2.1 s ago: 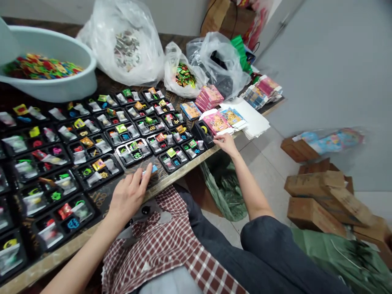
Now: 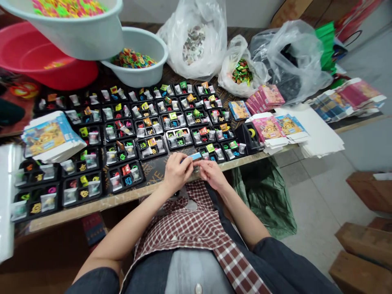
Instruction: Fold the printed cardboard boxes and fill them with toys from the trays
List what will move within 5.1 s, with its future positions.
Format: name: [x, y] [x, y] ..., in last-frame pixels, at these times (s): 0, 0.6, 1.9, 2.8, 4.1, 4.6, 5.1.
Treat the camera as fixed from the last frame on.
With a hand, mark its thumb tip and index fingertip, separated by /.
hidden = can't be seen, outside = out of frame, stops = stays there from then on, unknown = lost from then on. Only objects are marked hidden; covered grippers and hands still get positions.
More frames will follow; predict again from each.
blue printed cardboard box: [194, 161] [189, 169] [235, 106] [244, 106] stops
blue printed cardboard box: [49, 136] [49, 136] [49, 134] [170, 160] [182, 165] [181, 164] [179, 166]
left hand: [190, 162]/[192, 162] [191, 178]/[196, 172] [62, 136]/[41, 142] [169, 171]/[162, 169] [176, 159]/[176, 155] [174, 158]/[172, 159] [173, 168]/[173, 166]
right hand: [200, 160]/[191, 167] [194, 163]/[193, 174] [224, 109]/[234, 99] [172, 150]/[173, 144] [193, 152]/[185, 153] [192, 154]/[190, 156] [187, 161]/[185, 161]

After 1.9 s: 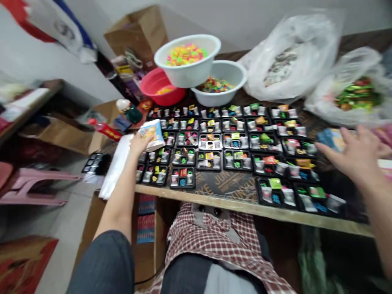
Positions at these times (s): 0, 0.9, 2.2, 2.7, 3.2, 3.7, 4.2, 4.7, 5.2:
blue printed cardboard box: [334, 139] [353, 142] stops
blue printed cardboard box: [151, 133] [233, 185] [245, 195] [246, 195] [241, 195] [248, 197] [264, 196] [263, 195] [271, 201]
left hand: [156, 136]/[146, 136] [222, 190]/[216, 186] [233, 182]/[233, 176] [232, 180]/[229, 180] [227, 188]/[227, 186] [234, 191]/[229, 191] [231, 185]/[254, 185] [235, 186]/[254, 184] [242, 190]/[254, 186]
right hand: [310, 139]/[332, 127] [232, 172]/[234, 165] [255, 181]/[242, 178] [253, 183]/[248, 184] [244, 187]/[242, 186] [261, 195]/[267, 180] [368, 205]/[367, 205] [387, 219]/[380, 222] [328, 211]/[314, 205]

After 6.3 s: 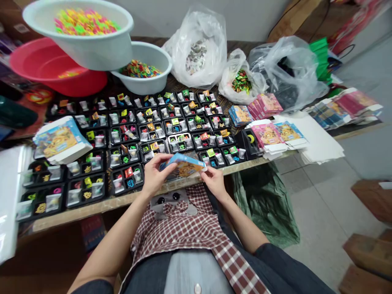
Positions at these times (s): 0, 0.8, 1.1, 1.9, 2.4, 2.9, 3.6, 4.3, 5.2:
blue printed cardboard box: [185, 166] [172, 177] [172, 174] [182, 166] [181, 167] [183, 175] [178, 166] [187, 164] [189, 167]
black tray of toys: [212, 158] [211, 159] [209, 159] [207, 161] [205, 162] [205, 170] [196, 159] hidden hidden
left hand: [172, 160]/[172, 159] [182, 187]/[189, 164] [181, 182]/[189, 158] [194, 179]/[189, 149] [192, 179]/[187, 150] [191, 188]/[193, 157] [191, 175]/[186, 148] [180, 154]/[183, 156] [184, 163]/[184, 162]
right hand: [201, 169]/[198, 173] [221, 165]/[207, 150] [217, 166]/[204, 149] [211, 172]/[197, 152] [208, 175]/[195, 153] [207, 183]/[190, 160] [199, 165]/[196, 142] [191, 148]/[192, 149] [197, 160]/[196, 159]

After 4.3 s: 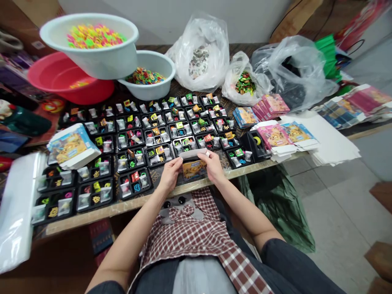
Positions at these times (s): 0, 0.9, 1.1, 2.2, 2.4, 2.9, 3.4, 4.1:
blue printed cardboard box: [193, 167] [195, 171] [196, 171] [206, 166] [207, 167] [209, 165] [209, 166] [213, 174]
left hand: [186, 159]/[188, 160] [190, 167]/[189, 166] [191, 165]/[189, 166] [200, 168]/[215, 161] [200, 168]/[215, 162] [202, 166]/[212, 154] [201, 167]/[207, 160] [211, 174]/[213, 175]
right hand: [196, 152]/[197, 153] [203, 164]/[201, 163] [200, 162]/[201, 161] [265, 152]/[264, 151] [266, 150]/[266, 152] [268, 158]/[269, 162] [215, 173]/[205, 172] [219, 164]/[206, 181]

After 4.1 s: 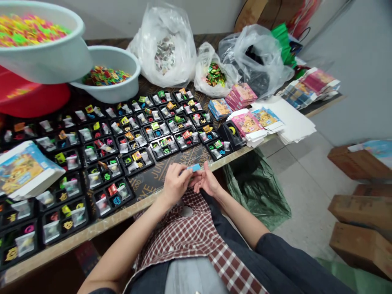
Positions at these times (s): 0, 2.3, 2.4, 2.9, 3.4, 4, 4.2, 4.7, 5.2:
blue printed cardboard box: [193, 171] [224, 103] stops
blue printed cardboard box: [21, 169] [115, 166] [150, 171] [173, 172] [166, 170] [173, 169] [171, 170] [171, 168] [177, 166]
left hand: [191, 172]/[193, 173] [105, 158]/[94, 155] [144, 166]/[134, 159] [169, 188]/[177, 161] [166, 173]/[172, 174] [163, 168]/[165, 162] [163, 168]/[163, 163] [167, 162]/[166, 160] [174, 168]/[172, 168]
right hand: [198, 160]/[188, 179] [163, 136]/[160, 123] [151, 157]/[149, 145] [167, 168]/[181, 162] [175, 170]/[171, 164] [182, 157]/[180, 160] [180, 159]/[178, 156] [178, 158]/[179, 158] [181, 164]/[178, 165]

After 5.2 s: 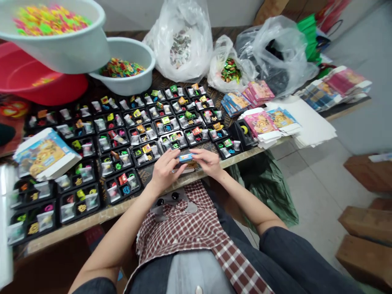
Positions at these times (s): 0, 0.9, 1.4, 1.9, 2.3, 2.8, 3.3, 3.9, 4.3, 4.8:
blue printed cardboard box: [186, 162] [197, 158] [196, 158] [198, 160] [199, 158] [194, 159] [189, 171] [177, 175] [170, 174] [174, 170]
black tray of toys: [229, 148] [229, 148] [229, 148] [229, 148] [229, 148] [229, 148] [229, 148] [227, 147] [208, 154] [206, 154]
left hand: [184, 163]/[181, 163] [190, 159]/[204, 152] [193, 156]/[198, 152] [190, 160]/[197, 152] [191, 162]/[199, 157] [192, 153]/[193, 150] [195, 178]/[191, 160] [193, 182]/[191, 162] [185, 185]/[181, 155] [190, 185]/[182, 152]
right hand: [191, 159]/[187, 161] [254, 138]/[254, 140] [251, 147]/[252, 149] [225, 155]/[215, 155] [205, 157]/[197, 163] [206, 162]/[208, 155] [198, 167]/[189, 166] [222, 149]/[220, 142] [208, 152]/[205, 142] [211, 162]/[199, 144]

